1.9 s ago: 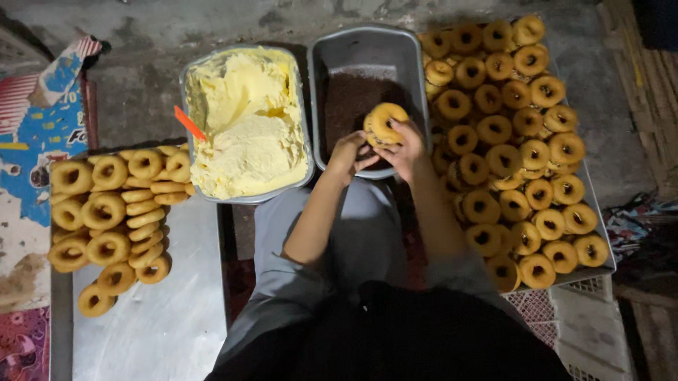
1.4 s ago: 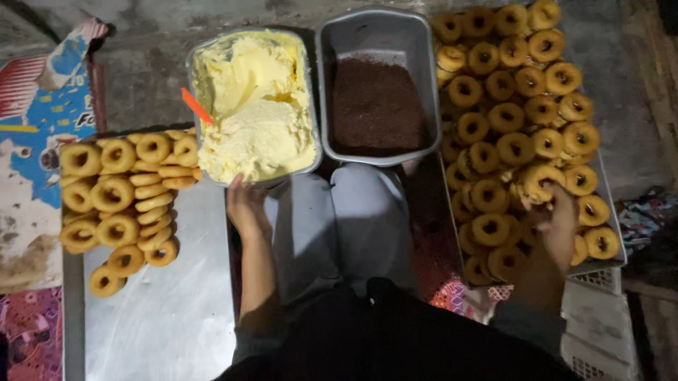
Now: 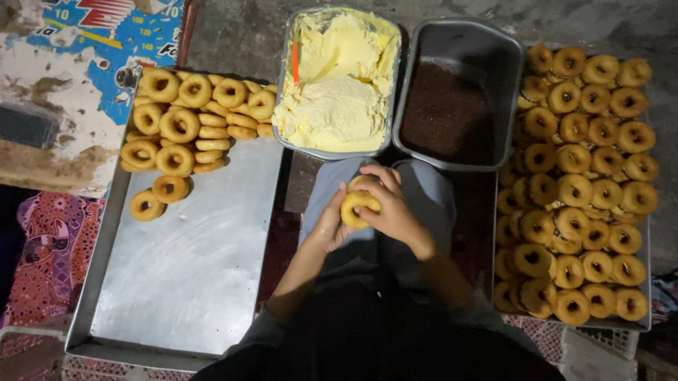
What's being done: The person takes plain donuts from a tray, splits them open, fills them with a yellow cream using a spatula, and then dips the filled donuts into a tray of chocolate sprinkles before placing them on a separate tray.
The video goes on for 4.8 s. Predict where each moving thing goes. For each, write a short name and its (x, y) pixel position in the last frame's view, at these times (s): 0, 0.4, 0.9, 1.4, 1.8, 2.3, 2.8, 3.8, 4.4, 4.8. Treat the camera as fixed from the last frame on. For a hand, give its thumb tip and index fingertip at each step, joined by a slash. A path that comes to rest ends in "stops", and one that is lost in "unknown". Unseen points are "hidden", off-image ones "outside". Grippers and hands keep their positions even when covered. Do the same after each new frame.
golden ring donut: (362, 188) (354, 194) (320, 178) (307, 159) (309, 158) (312, 157) (319, 158) (414, 149) (438, 129) (448, 126)
golden ring donut: (359, 208) (376, 220) (328, 162) (312, 146) (314, 145) (320, 147) (339, 123) (466, 148) (517, 128) (509, 101)
left hand: (341, 181)/(369, 186) (333, 181)/(356, 184) (304, 172)/(322, 166) (292, 151)/(309, 141) (288, 153)/(307, 140) (297, 154)/(313, 144) (302, 156)/(316, 146) (409, 144)/(416, 146) (431, 120)/(439, 123) (441, 121)/(455, 119)
right hand: (361, 211)/(361, 190) (381, 219)/(369, 207) (332, 170)/(333, 156) (320, 158)/(316, 142) (323, 156)/(316, 141) (333, 157)/(324, 147) (342, 136)/(332, 128) (453, 151)/(449, 142) (510, 140)/(511, 128) (488, 119)/(492, 102)

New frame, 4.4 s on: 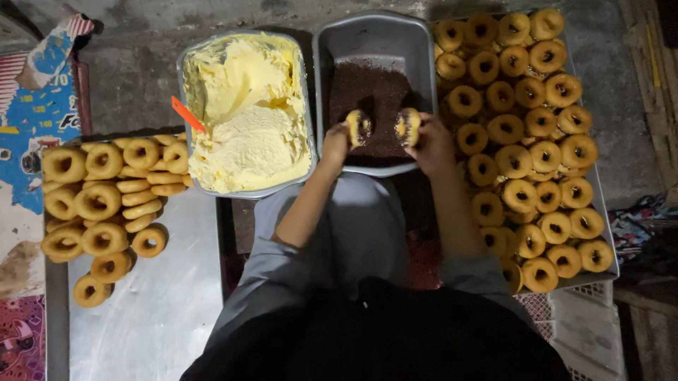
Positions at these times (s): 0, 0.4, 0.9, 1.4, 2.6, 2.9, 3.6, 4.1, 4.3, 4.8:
golden ring donut: (408, 127) (371, 117) (528, 156) (563, 195) (519, 203) stops
pale golden ring donut: (141, 221) (141, 221) (141, 221) (141, 221) (146, 210) (143, 229) (240, 231) (252, 217) (247, 210) (239, 195)
golden brown ring donut: (142, 210) (142, 210) (142, 210) (142, 210) (148, 199) (159, 206) (279, 200) (251, 210) (249, 196) (234, 189)
left hand: (347, 123)/(357, 123) (353, 123)/(367, 117) (378, 129)/(360, 104) (313, 162)/(309, 153) (162, 210)/(126, 200) (171, 209)/(139, 208) (240, 237)/(238, 224) (236, 218)/(242, 214) (221, 205)/(238, 199) (219, 199)/(230, 184)
right hand: (420, 128)/(420, 115) (383, 120)/(377, 106) (556, 174)/(534, 151) (565, 188)/(560, 174) (446, 164)/(450, 155) (397, 175)/(404, 165) (287, 206)/(278, 190) (253, 226)/(244, 211) (244, 211)/(240, 197) (238, 206)/(228, 199)

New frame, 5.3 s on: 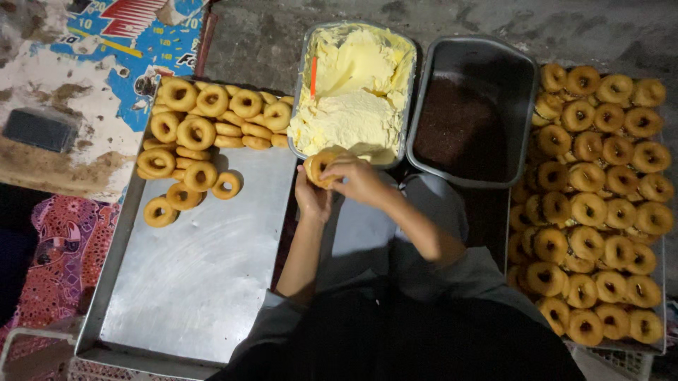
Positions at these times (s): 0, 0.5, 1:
pale golden ring donut: (318, 171) (326, 166) (340, 167)
golden brown ring donut: (329, 165) (350, 131) (365, 154)
left hand: (299, 165)/(318, 155) (310, 171)/(320, 159) (324, 171)/(335, 160)
right hand: (332, 184)/(325, 175) (347, 144)/(341, 137) (363, 171)/(358, 161)

